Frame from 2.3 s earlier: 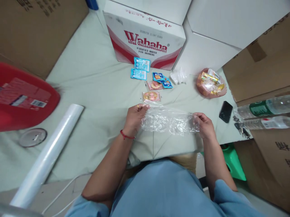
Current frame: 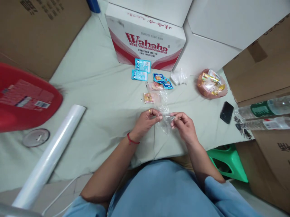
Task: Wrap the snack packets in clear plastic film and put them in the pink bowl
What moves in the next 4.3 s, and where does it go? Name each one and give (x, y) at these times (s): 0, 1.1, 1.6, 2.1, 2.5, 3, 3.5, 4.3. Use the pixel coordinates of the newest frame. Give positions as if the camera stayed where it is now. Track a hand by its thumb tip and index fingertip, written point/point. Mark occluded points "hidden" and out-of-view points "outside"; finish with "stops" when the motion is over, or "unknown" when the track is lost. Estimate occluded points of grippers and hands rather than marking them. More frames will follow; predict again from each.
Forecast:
clear plastic film sheet: (165, 116) (158, 128) (165, 130) (160, 129) (162, 130) (161, 127) (160, 131) (160, 131)
small blue snack packet: (159, 78) (159, 78) (159, 78) (159, 78) (159, 78) (159, 78) (168, 83) (183, 91)
left hand: (164, 117)/(158, 117) (131, 127)/(126, 129) (155, 129)/(158, 120) (128, 106)/(122, 105) (147, 120)/(146, 112) (141, 123)/(141, 113) (141, 124)/(141, 114) (141, 125)/(142, 116)
right hand: (173, 118)/(175, 121) (174, 105)/(174, 109) (172, 109)/(171, 112) (178, 113)/(178, 116) (172, 118)/(172, 109) (182, 98)/(182, 100) unknown

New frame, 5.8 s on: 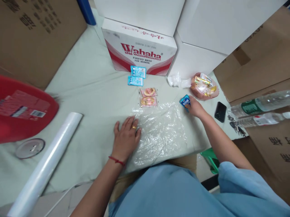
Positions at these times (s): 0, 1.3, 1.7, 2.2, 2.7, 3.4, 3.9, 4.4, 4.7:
clear plastic film sheet: (158, 133) (158, 133) (157, 135) (157, 122) (153, 121) (155, 124) (153, 125) (154, 125) (158, 125)
left hand: (139, 128)/(140, 121) (138, 127)/(138, 120) (130, 131)/(132, 119) (138, 142)/(140, 140) (126, 128)/(121, 124) (145, 132)/(150, 123) (145, 123)/(146, 111) unknown

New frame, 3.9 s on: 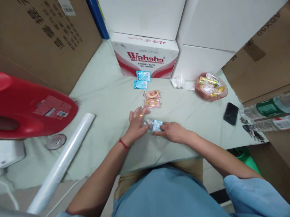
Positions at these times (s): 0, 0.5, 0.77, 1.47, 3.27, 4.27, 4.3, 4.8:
clear plastic film sheet: (155, 126) (156, 126) (160, 126) (164, 128) (218, 86) stops
small blue snack packet: (157, 126) (159, 126) (160, 126) (160, 127) (218, 86) stops
small blue snack packet: (157, 126) (159, 126) (160, 126) (160, 127) (218, 86) hidden hidden hidden
clear plastic bowl: hidden hidden hidden (109, 44) (109, 44) (135, 89) (142, 90) (138, 57)
pile of assorted snack packets: hidden hidden hidden (107, 32) (107, 32) (134, 83) (140, 82) (157, 81)
right hand: (163, 134)/(153, 134) (160, 143)/(154, 133) (159, 142)/(154, 134) (175, 126)/(176, 129) (224, 88)/(221, 84) (208, 122)/(205, 120) stops

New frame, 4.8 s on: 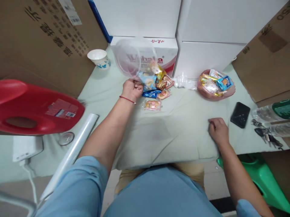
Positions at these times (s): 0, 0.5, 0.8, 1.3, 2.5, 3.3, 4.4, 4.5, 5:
clear plastic bowl: (135, 58) (171, 119) (190, 114) (189, 103) stops
pile of assorted snack packets: (155, 81) (148, 83) stops
puffy light blue snack packet: (148, 81) (152, 101) stops
white paper bowl with blue pattern: (99, 58) (99, 58) (99, 58) (99, 58) (156, 104) (164, 135) (158, 136) (159, 133) (242, 131)
wad of crumpled plastic film: hidden hidden hidden hidden (162, 105) (165, 136) (189, 78) stops
left hand: (139, 78)/(133, 80) (160, 110)/(161, 111) (155, 109)/(156, 108) (98, 78)/(98, 79) (158, 122)/(165, 117) (156, 146)/(162, 140) (151, 149)/(157, 148) (154, 147)/(159, 146) (170, 151)/(178, 143)
right hand: (212, 124)/(208, 122) (198, 135)/(198, 119) (193, 133)/(191, 134) (203, 130)/(202, 123) (198, 132)/(197, 126) (166, 137)/(165, 136) unknown

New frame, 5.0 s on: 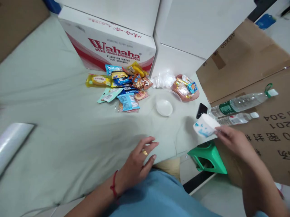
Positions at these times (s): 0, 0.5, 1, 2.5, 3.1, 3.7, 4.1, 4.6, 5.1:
clear plastic film sheet: hidden hidden hidden (139, 135) (141, 138) (132, 143) (130, 140) (124, 144) (126, 144)
left hand: (152, 155)/(160, 145) (128, 151)/(132, 146) (124, 115)/(128, 116) (131, 132)/(127, 128) (122, 133)/(120, 133) (93, 132)/(95, 134) (86, 154)/(88, 150) (113, 164)/(120, 160) (114, 152)/(112, 158)
right hand: (214, 131)/(212, 132) (202, 79)/(204, 79) (190, 95)/(190, 95) (154, 134)/(156, 134) (160, 134)/(161, 135) (165, 131)/(165, 130) (135, 151)/(135, 154) (136, 147)/(140, 148) (145, 142)/(149, 142)

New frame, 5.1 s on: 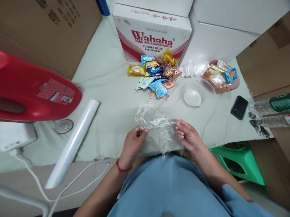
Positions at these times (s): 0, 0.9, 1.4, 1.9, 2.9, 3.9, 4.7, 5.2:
puffy light blue snack packet: (159, 89) (159, 89) (159, 89) (165, 109) (161, 124) (161, 124) (158, 124) (157, 124)
clear plastic film sheet: (158, 125) (160, 125) (162, 129) (162, 129) (161, 121) (158, 117) (150, 122) (157, 124)
left hand: (149, 129)/(146, 134) (132, 124)/(136, 129) (143, 131)/(146, 127) (144, 130)/(148, 123) (138, 144)/(149, 134) (130, 119)/(128, 117) (151, 130)/(158, 127) unknown
right hand: (176, 125)/(177, 126) (152, 153)/(142, 151) (160, 94)/(164, 83) (170, 113)/(160, 101) (183, 138)/(179, 137) (184, 114)/(183, 111) (160, 125)/(153, 124) (160, 132)/(151, 131)

